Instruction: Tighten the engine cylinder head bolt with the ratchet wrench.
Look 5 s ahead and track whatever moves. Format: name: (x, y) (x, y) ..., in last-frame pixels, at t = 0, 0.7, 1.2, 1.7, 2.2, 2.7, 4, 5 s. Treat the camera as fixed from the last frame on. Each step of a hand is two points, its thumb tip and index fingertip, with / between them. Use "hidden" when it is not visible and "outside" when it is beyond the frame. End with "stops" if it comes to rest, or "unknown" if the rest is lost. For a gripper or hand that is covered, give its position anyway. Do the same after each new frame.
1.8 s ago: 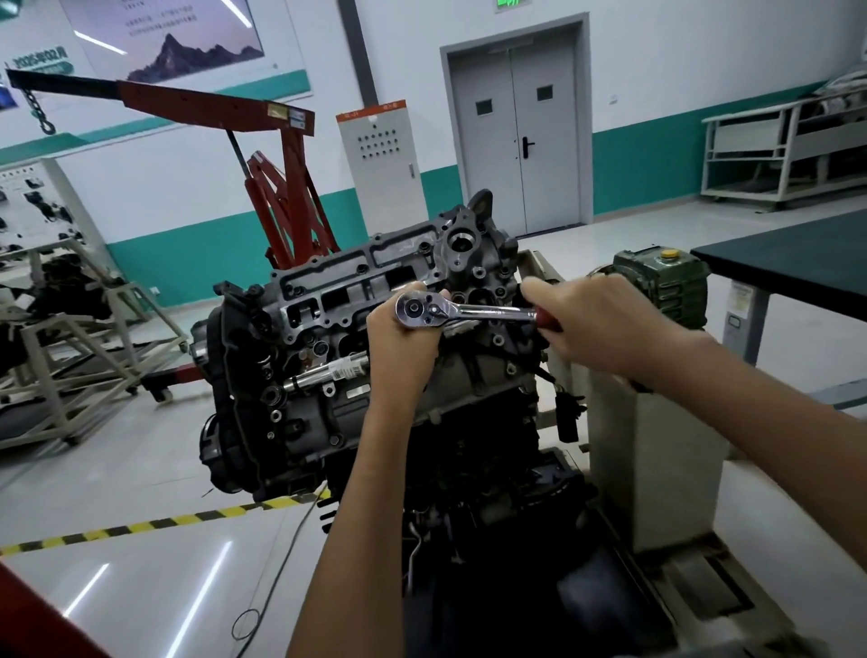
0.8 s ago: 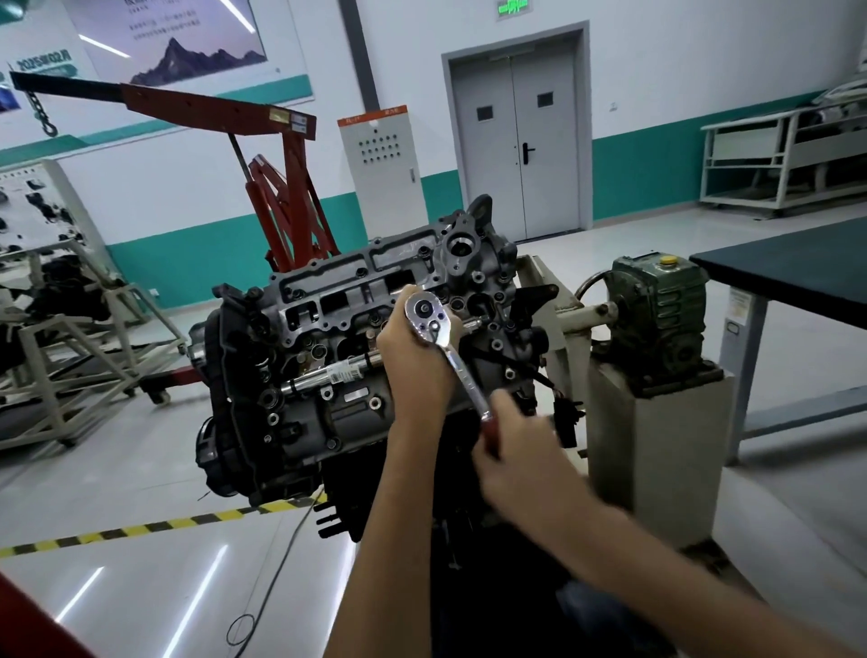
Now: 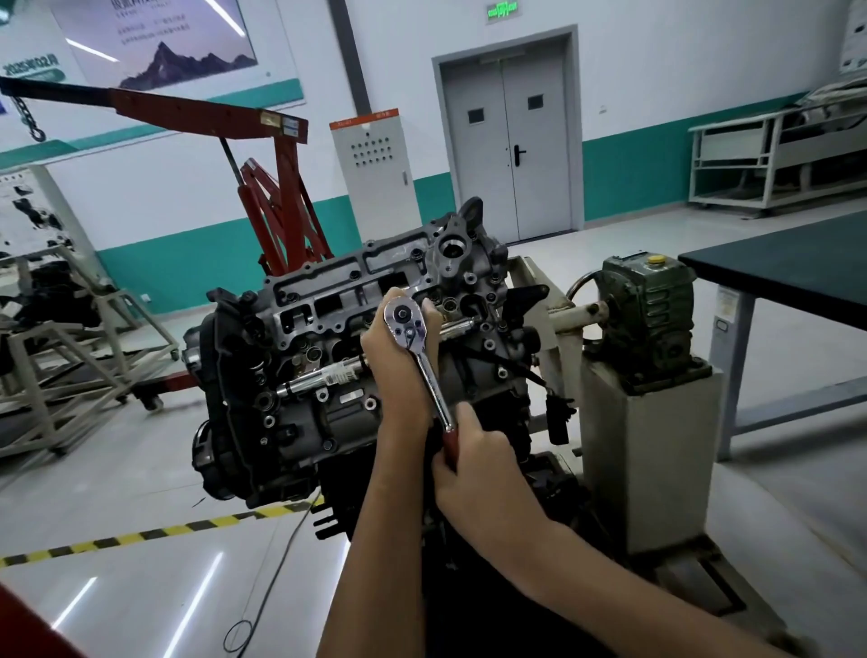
chrome ratchet wrench with red handle: (429, 380) (426, 380) (461, 360) (473, 320) (445, 375) (458, 369) (469, 348) (443, 377)
left hand: (433, 298)/(420, 323) (422, 304)/(418, 315) (429, 309)/(421, 326) (428, 316)/(417, 329) (421, 310)/(415, 322) (433, 309)/(426, 319) (423, 323)/(421, 331) (443, 302)/(429, 319)
right hand: (437, 452)/(443, 437) (437, 452)/(447, 437) (493, 406)/(498, 392) (529, 336)/(527, 328) (467, 433)/(467, 414) (469, 435)/(473, 420) (518, 378)/(515, 367) (451, 452)/(452, 438)

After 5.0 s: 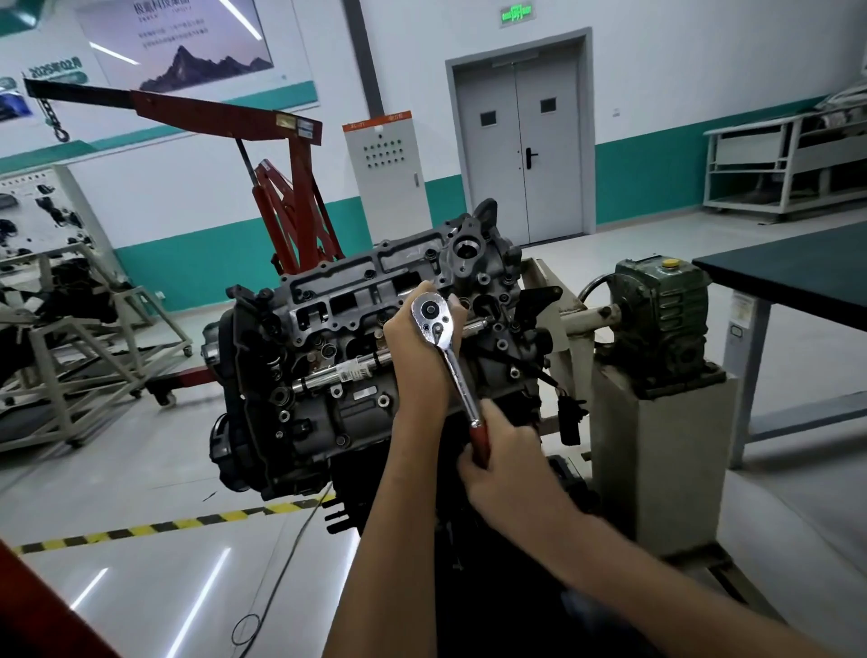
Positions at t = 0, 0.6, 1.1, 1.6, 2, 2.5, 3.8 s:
chrome ratchet wrench with red handle: (457, 376) (461, 371) (493, 319) (473, 363) (468, 368) (492, 321) (487, 335)
left hand: (457, 302)/(444, 318) (460, 301)/(449, 316) (444, 312)/(434, 331) (444, 301)/(437, 321) (455, 308)/(447, 317) (443, 313)/(435, 329) (448, 303)/(431, 330)
right hand: (463, 450)/(464, 436) (463, 446)/(465, 430) (548, 340)/(548, 334) (508, 421)/(505, 402) (477, 444)/(485, 429) (549, 347)/(544, 339) (545, 365)/(539, 357)

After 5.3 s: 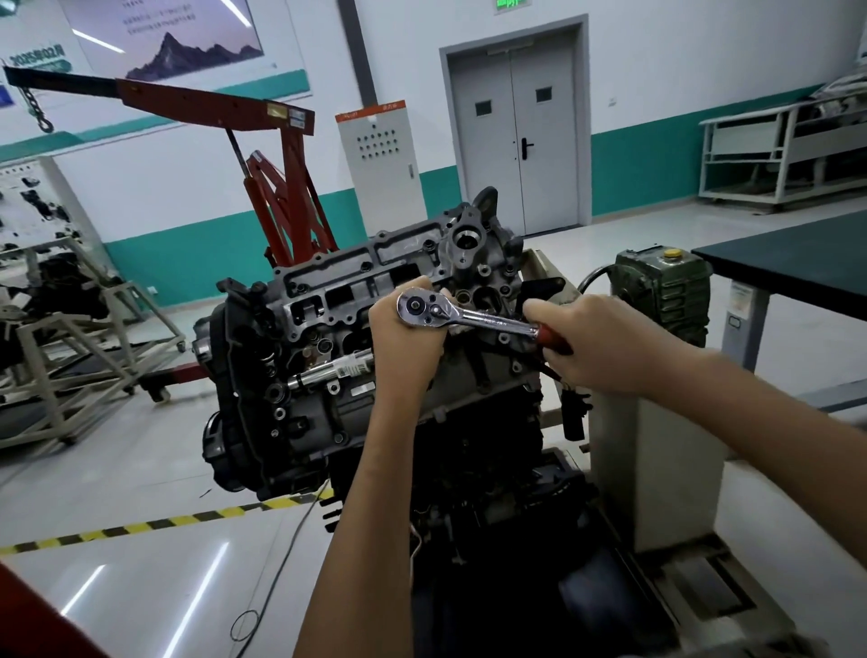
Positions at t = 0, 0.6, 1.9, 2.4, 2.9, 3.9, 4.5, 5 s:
chrome ratchet wrench with red handle: (484, 320) (488, 336) (462, 364) (472, 362) (488, 327) (451, 369) (471, 360) (493, 315)
left hand: (441, 295)/(424, 321) (448, 295)/(437, 323) (440, 297)/(437, 313) (455, 293)/(445, 313) (449, 299)/(429, 323) (453, 285)/(445, 308) (457, 292)/(449, 310) (449, 299)/(432, 326)
right hand: (543, 349)/(537, 339) (540, 365)/(531, 350) (483, 435)/(478, 415) (484, 431)/(483, 417) (550, 353)/(539, 342) (448, 450)/(447, 426) (488, 430)/(491, 413) (551, 345)/(545, 339)

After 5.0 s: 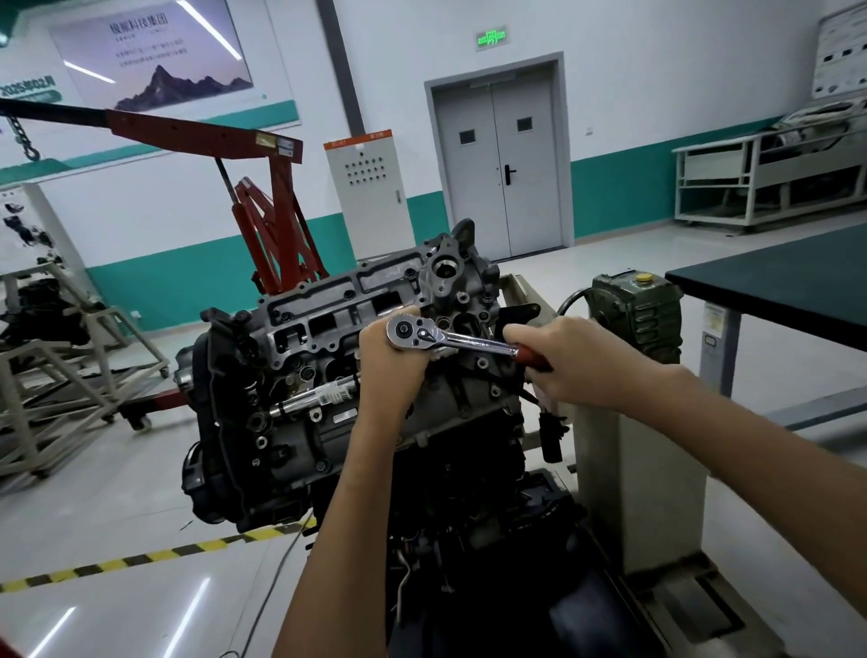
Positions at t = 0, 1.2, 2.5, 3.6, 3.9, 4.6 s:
chrome ratchet wrench with red handle: (469, 343) (434, 394) (432, 396) (470, 343) (427, 397) (438, 391)
left hand: (427, 327)/(411, 354) (422, 319)/(412, 342) (428, 321)/(415, 341) (425, 338)/(412, 353) (431, 333)/(417, 342) (433, 342)/(420, 339)
right hand: (525, 371)/(518, 365) (462, 458)/(457, 438) (431, 477)/(434, 455) (526, 373)/(516, 365) (429, 477)/(430, 454) (440, 469)/(441, 449)

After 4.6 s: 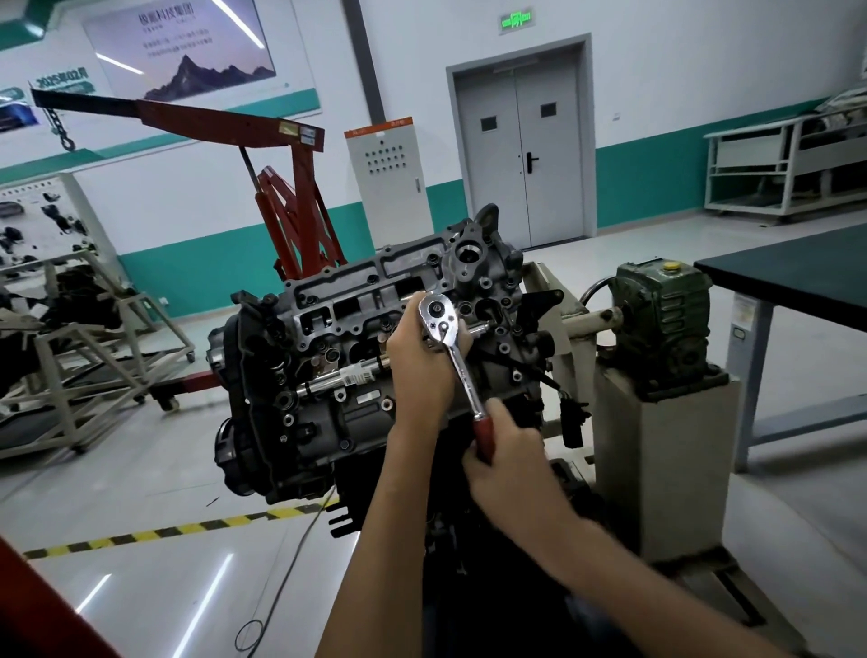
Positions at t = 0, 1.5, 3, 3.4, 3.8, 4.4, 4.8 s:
chrome ratchet wrench with red handle: (462, 373) (445, 381) (464, 372) (481, 366) (487, 348) (460, 368) (479, 362)
right hand: (462, 449)/(464, 429) (453, 459)/(454, 440) (497, 427)/(488, 406) (497, 428)/(494, 408) (537, 383)/(523, 370) (497, 428)/(487, 402) (495, 427)/(491, 402)

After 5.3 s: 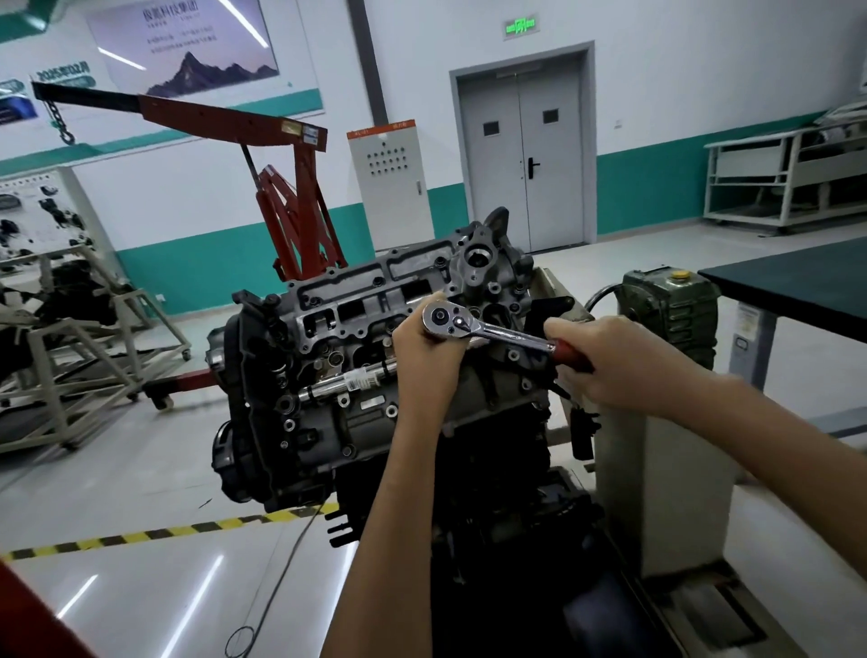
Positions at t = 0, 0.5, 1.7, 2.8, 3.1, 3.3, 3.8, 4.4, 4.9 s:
chrome ratchet wrench with red handle: (507, 336) (475, 376) (470, 383) (504, 335) (475, 379) (464, 383) (472, 383) (493, 368) (504, 340)
right hand: (566, 367)/(557, 355) (511, 436)/(501, 412) (460, 467)/(459, 445) (569, 361)/(556, 352) (469, 466)/(471, 444) (487, 453)/(482, 431) (475, 464)/(478, 444) (523, 426)/(519, 404) (559, 371)/(554, 357)

